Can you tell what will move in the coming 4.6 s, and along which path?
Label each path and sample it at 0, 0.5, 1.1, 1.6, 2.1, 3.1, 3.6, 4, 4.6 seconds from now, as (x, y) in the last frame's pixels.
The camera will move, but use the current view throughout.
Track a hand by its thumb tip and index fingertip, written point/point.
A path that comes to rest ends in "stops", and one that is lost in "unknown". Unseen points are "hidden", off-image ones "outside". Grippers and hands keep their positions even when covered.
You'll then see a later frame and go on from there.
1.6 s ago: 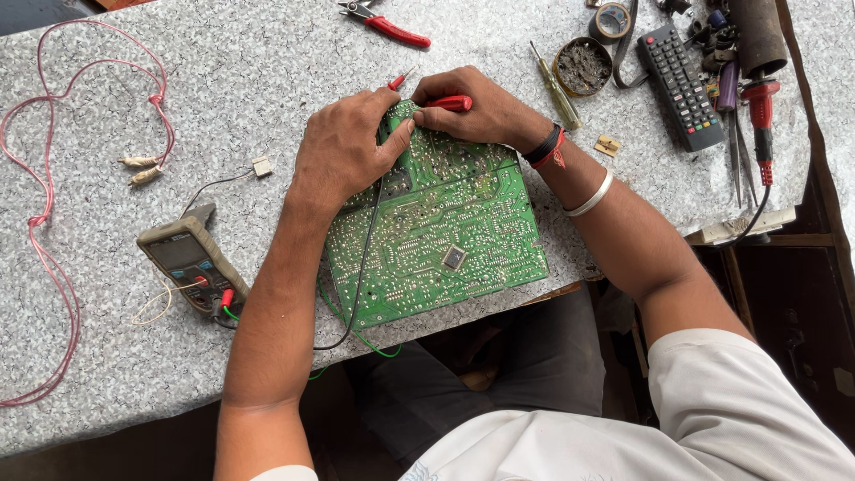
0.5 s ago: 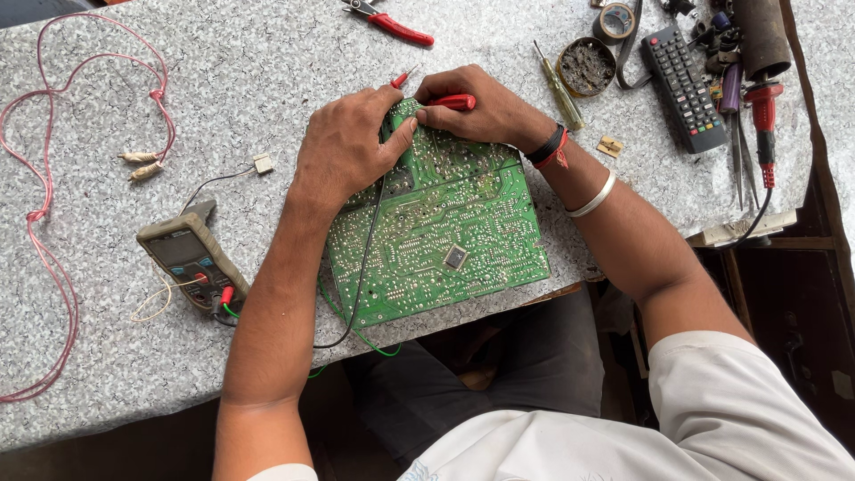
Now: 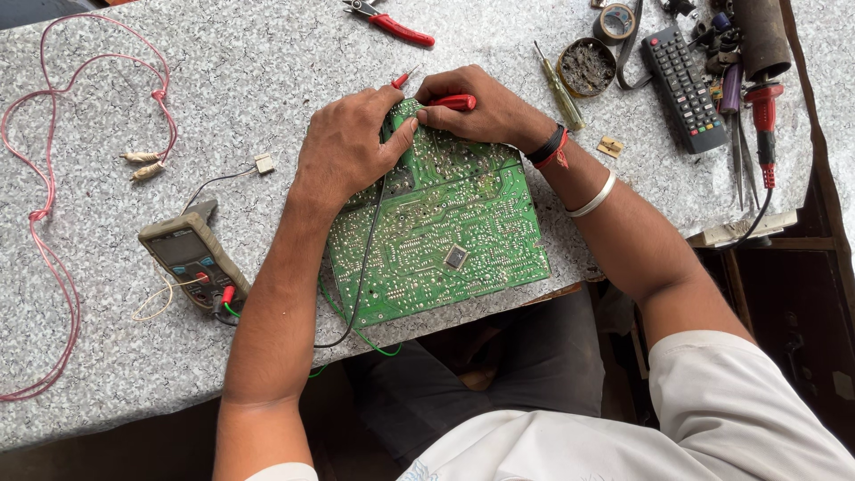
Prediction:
red-handled screwdriver: (452, 103) (451, 102) (450, 104) (449, 103) (452, 102) (452, 101) (431, 96) (419, 93) (464, 85)
left hand: (414, 125)/(396, 97) (413, 126)/(396, 96) (414, 124)/(408, 88) (414, 125)/(408, 87) (419, 124)/(410, 86) (415, 125)/(406, 92) (360, 124)/(345, 99) (354, 120)/(336, 101) (410, 127)/(398, 92)
right hand: (423, 118)/(420, 107) (423, 119)/(421, 108) (422, 119)/(421, 108) (423, 119)/(419, 107) (420, 119)/(421, 110) (424, 117)/(423, 113) (388, 132)/(396, 132) (386, 133)/(393, 124) (448, 56)/(409, 113)

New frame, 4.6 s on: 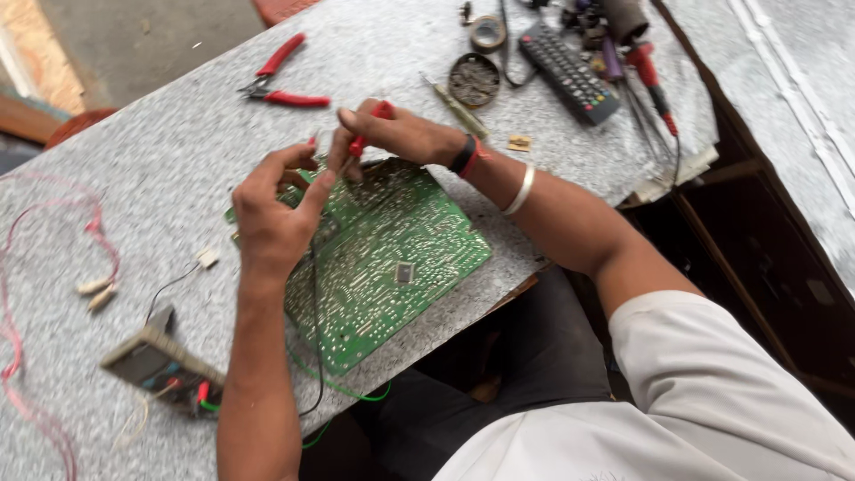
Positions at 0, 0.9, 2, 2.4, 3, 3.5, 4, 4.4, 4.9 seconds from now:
left hand: (335, 178)/(314, 151) (351, 177)/(337, 182) (355, 175)/(339, 181) stops
right hand: (343, 109)/(331, 166) (360, 158)/(353, 160) (362, 156)/(354, 159) (363, 157)/(356, 159) stops

